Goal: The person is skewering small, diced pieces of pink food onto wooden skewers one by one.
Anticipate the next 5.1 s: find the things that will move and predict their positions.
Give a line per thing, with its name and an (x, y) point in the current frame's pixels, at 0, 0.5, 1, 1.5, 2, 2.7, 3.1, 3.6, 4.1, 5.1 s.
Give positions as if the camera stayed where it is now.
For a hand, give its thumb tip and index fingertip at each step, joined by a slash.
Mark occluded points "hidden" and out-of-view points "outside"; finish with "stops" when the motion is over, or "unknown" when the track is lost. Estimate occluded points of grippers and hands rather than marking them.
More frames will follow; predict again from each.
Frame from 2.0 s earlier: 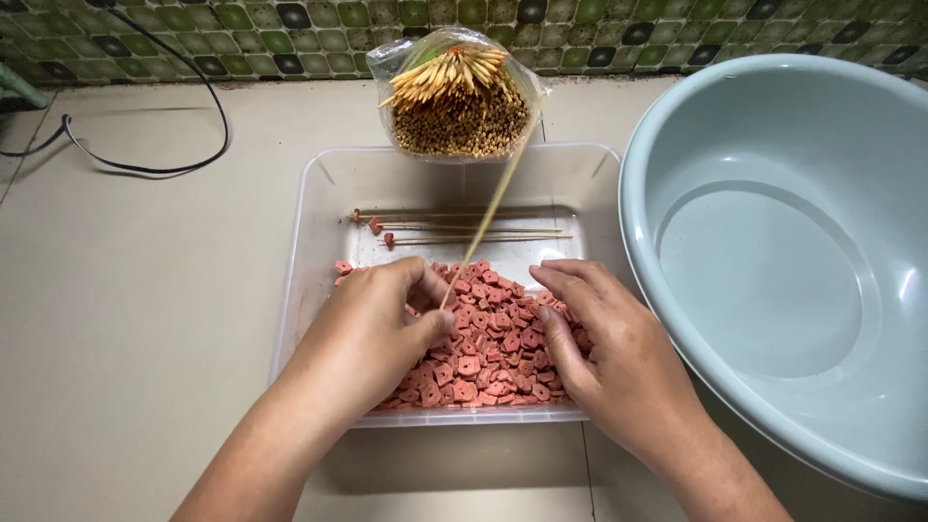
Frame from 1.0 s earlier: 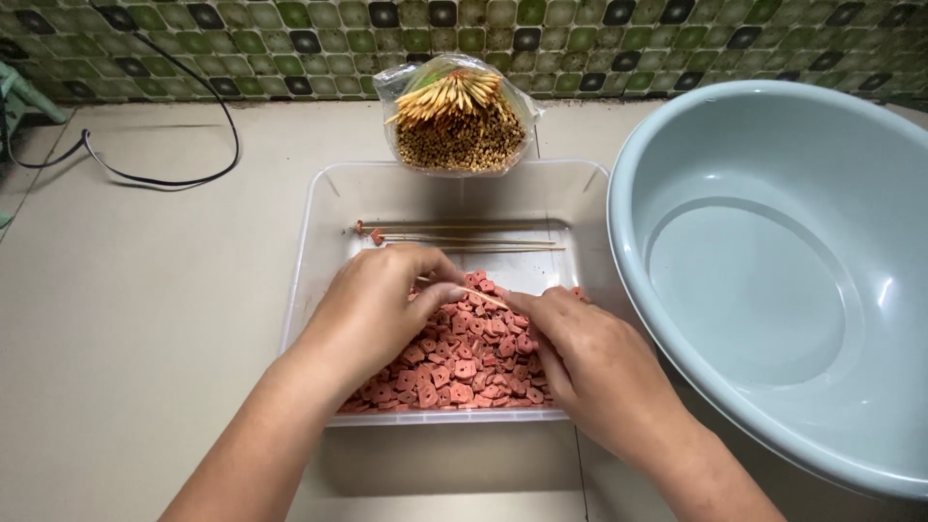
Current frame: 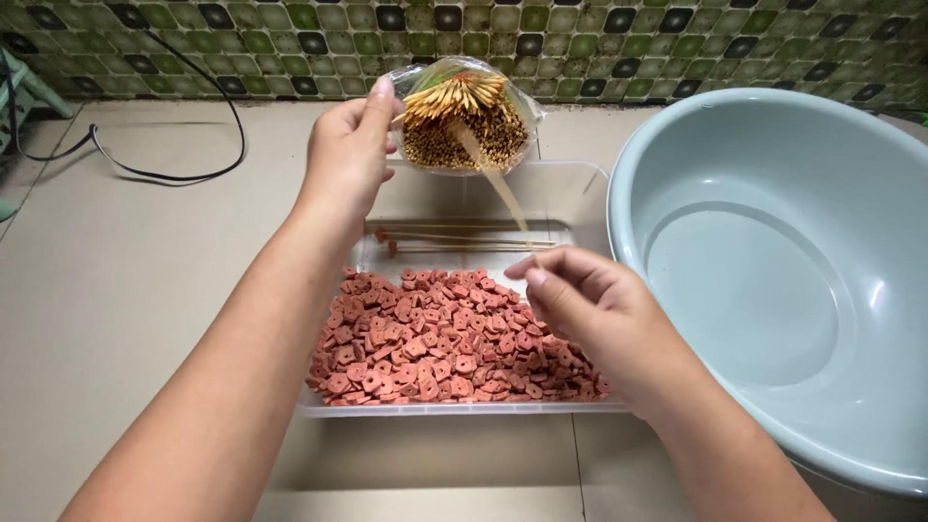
clear plastic bag of wooden skewers: (463, 119) (459, 122) (480, 118) stops
wooden skewer: (506, 197) (559, 120) (594, 70) (602, 80) (548, 78) (550, 77) (518, 147) (472, 245) (481, 236) (480, 225)
left hand: (384, 81)/(408, 115) (395, 85)/(394, 103) (427, 75)/(424, 102) (440, 88)/(430, 108) (424, 113)/(437, 126) (422, 89)/(414, 120) (471, 194)/(483, 211) (489, 307)/(469, 267) (462, 292)/(456, 289) (463, 257)/(470, 250)
right hand: (533, 278)/(509, 281) (526, 128)/(513, 143) (557, 79)/(545, 107) (542, 117)/(553, 105) (547, 117)/(542, 126) (558, 101)/(556, 118) (537, 137)/(508, 147) (531, 269)/(484, 236) (528, 250)/(495, 230) (525, 241)/(497, 223)

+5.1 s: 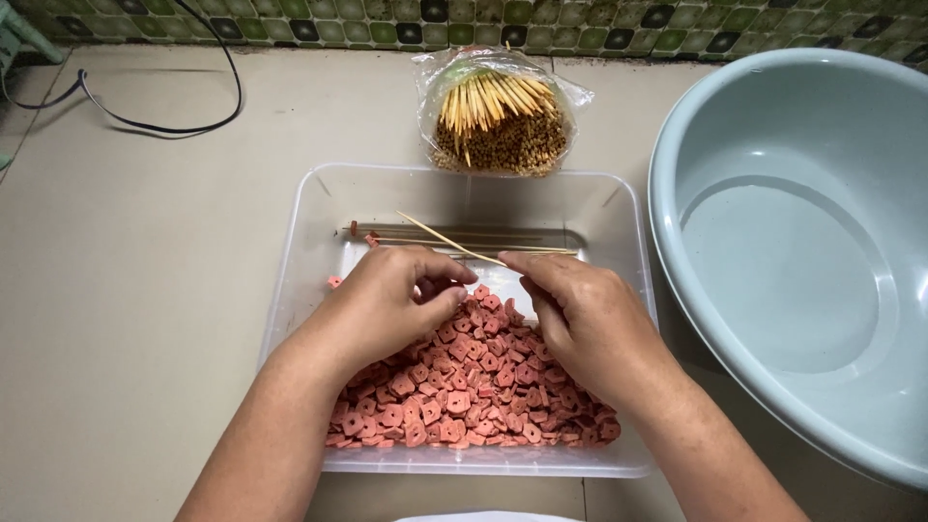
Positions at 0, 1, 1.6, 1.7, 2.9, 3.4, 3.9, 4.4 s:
wooden skewer: (481, 258) (475, 248) (473, 250) (472, 251) (476, 275) (472, 259) (469, 238) (477, 233)
small pink food piece: (461, 287) (401, 199) (399, 197) (401, 197) hidden hidden hidden hidden
left hand: (460, 294)/(470, 280) (394, 197)/(405, 201) (390, 194)/(405, 196) (395, 199)/(404, 197) (468, 272)/(464, 242) (411, 265)/(427, 271) (415, 241)/(430, 251) (448, 237)/(445, 240)
right hand: (534, 282)/(503, 255) (538, 298)/(490, 243) (536, 299)/(486, 247) (535, 300)/(486, 247) (521, 306)/(491, 268) (527, 285)/(515, 225) (528, 285)/(514, 230) (527, 287)/(510, 241)

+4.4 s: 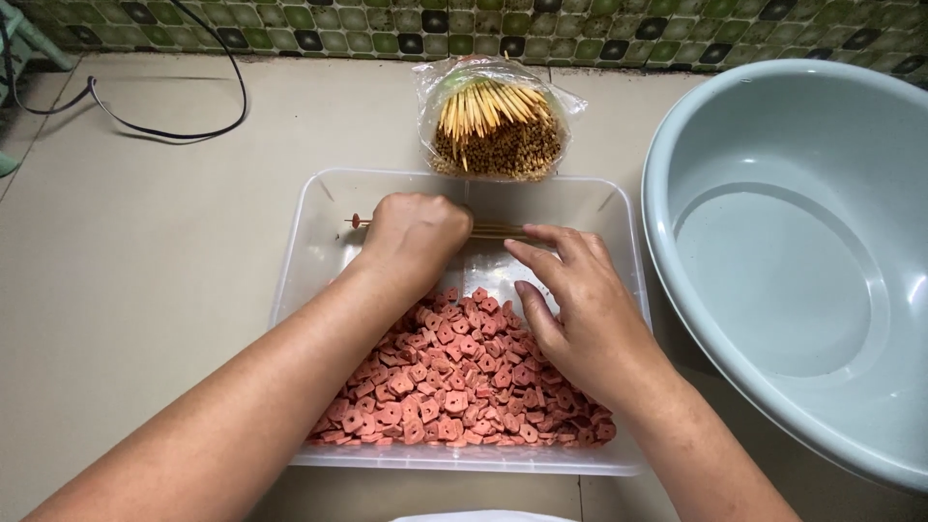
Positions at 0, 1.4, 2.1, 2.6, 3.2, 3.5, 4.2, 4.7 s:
wooden skewer: hidden hidden (492, 135) (483, 109) (517, 204) (576, 179) (515, 289) (483, 263)
left hand: (446, 240)/(444, 243) (499, 148)/(494, 107) (488, 126)/(479, 127) (478, 96)/(468, 106) (621, 385)/(583, 408) (571, 288)/(506, 240) (454, 296)/(474, 308) (511, 347)/(493, 334)
right hand: (522, 286)/(506, 242) (523, 293)/(503, 266) (522, 294)/(502, 265) (522, 292)/(502, 263) (531, 236)/(505, 209) (535, 239)/(533, 240) (504, 299)/(495, 255) (514, 284)/(506, 273)

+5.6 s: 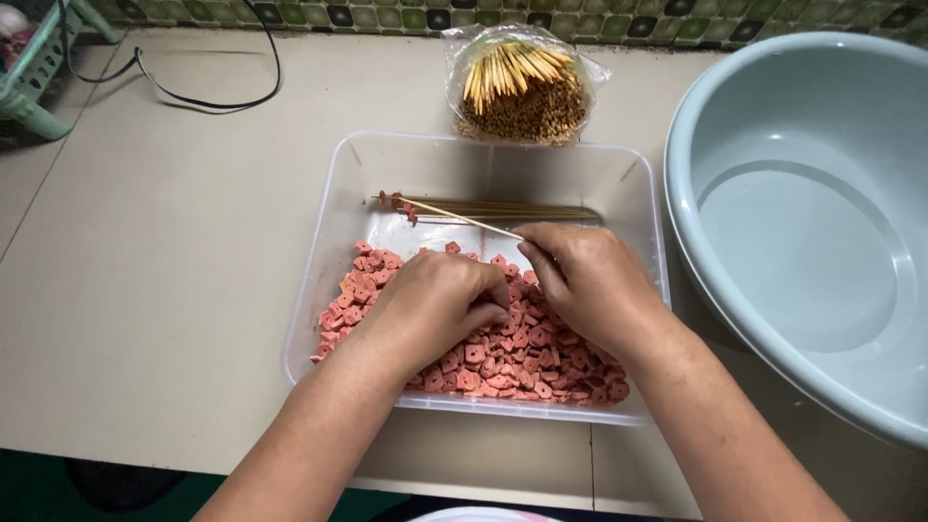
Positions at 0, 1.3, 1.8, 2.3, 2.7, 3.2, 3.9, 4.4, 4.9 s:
wooden skewer: (496, 231) (504, 197) (467, 225) (471, 232) (474, 230) (466, 222) (471, 229) (482, 227) (481, 234)
left hand: (497, 314)/(497, 313) (459, 246)/(467, 234) (420, 211)/(429, 196) (407, 202)/(411, 186) (408, 209)/(414, 190) (397, 200)/(401, 176) (396, 202)/(398, 180) (405, 201)/(399, 177) (419, 212)/(429, 197)
right hand: (531, 242)/(516, 237) (548, 234)/(519, 198) (527, 260)/(481, 222) (533, 266)/(486, 228) (533, 263)/(488, 230) (526, 263)/(482, 227) (527, 263)/(487, 233) (538, 258)/(497, 228) (538, 260)/(495, 228)

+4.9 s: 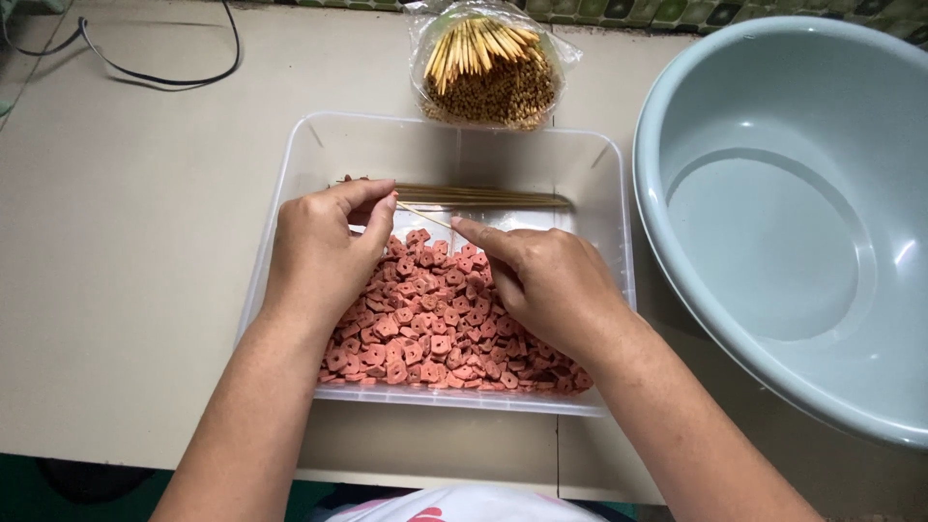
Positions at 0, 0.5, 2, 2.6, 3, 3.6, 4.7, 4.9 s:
wooden skewer: hidden hidden hidden (495, 68) (516, 61) (526, 44) (536, 152) (540, 115)
left hand: (383, 201)/(394, 185) (434, 228)/(432, 206) (532, 117)/(494, 112) (499, 75)/(472, 68) (482, 30)/(476, 81) (502, 15)/(486, 52) (618, 319)/(601, 346) (592, 289)/(601, 264)
right hand: (504, 252)/(460, 219) (499, 252)/(470, 229) (499, 245)/(482, 212) (503, 251)/(480, 213) (501, 253)/(479, 216) (500, 250)/(475, 218) (547, 185)/(535, 139) (534, 202)/(520, 153)

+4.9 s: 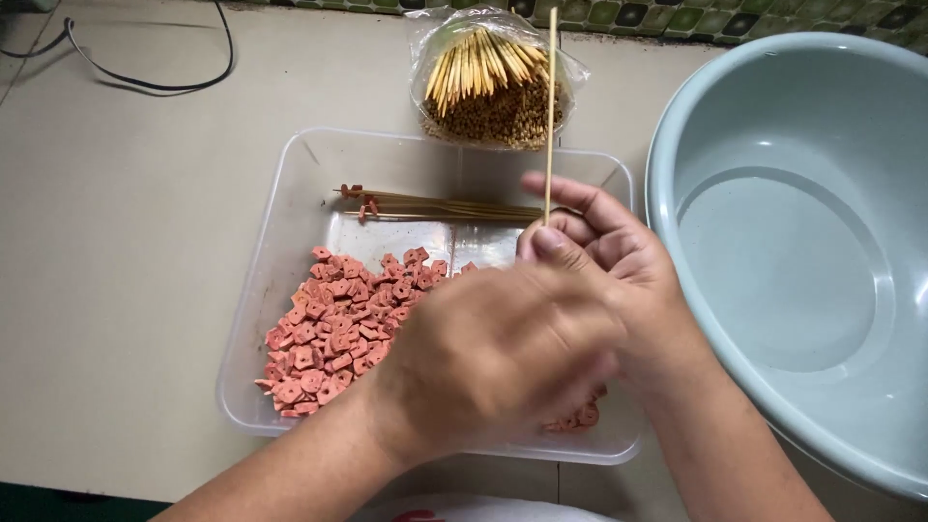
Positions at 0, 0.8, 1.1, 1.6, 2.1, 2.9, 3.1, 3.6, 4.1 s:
wooden skewer: (550, 145) (508, 280) (480, 263) (483, 242) (480, 245) (480, 240) (473, 235) (470, 225) (469, 229)
small pink food piece: hidden hidden hidden hidden hidden hidden (473, 258) (404, 176) (379, 163)
left hand: (606, 353)/(616, 323) (432, 285)/(453, 297) (490, 267)/(494, 248) (515, 387)/(512, 305) (497, 339)/(500, 317) (513, 311)/(511, 302) (470, 263)/(466, 258) (404, 184)/(410, 181) (378, 166)/(382, 169)
right hand: (542, 240)/(526, 182) (478, 289)/(486, 253) (509, 289)/(510, 294) (517, 263)/(499, 257) (517, 267)/(495, 261) (514, 262)/(492, 256) (511, 261)/(483, 245) (515, 273)/(480, 230) (519, 274)/(479, 232)

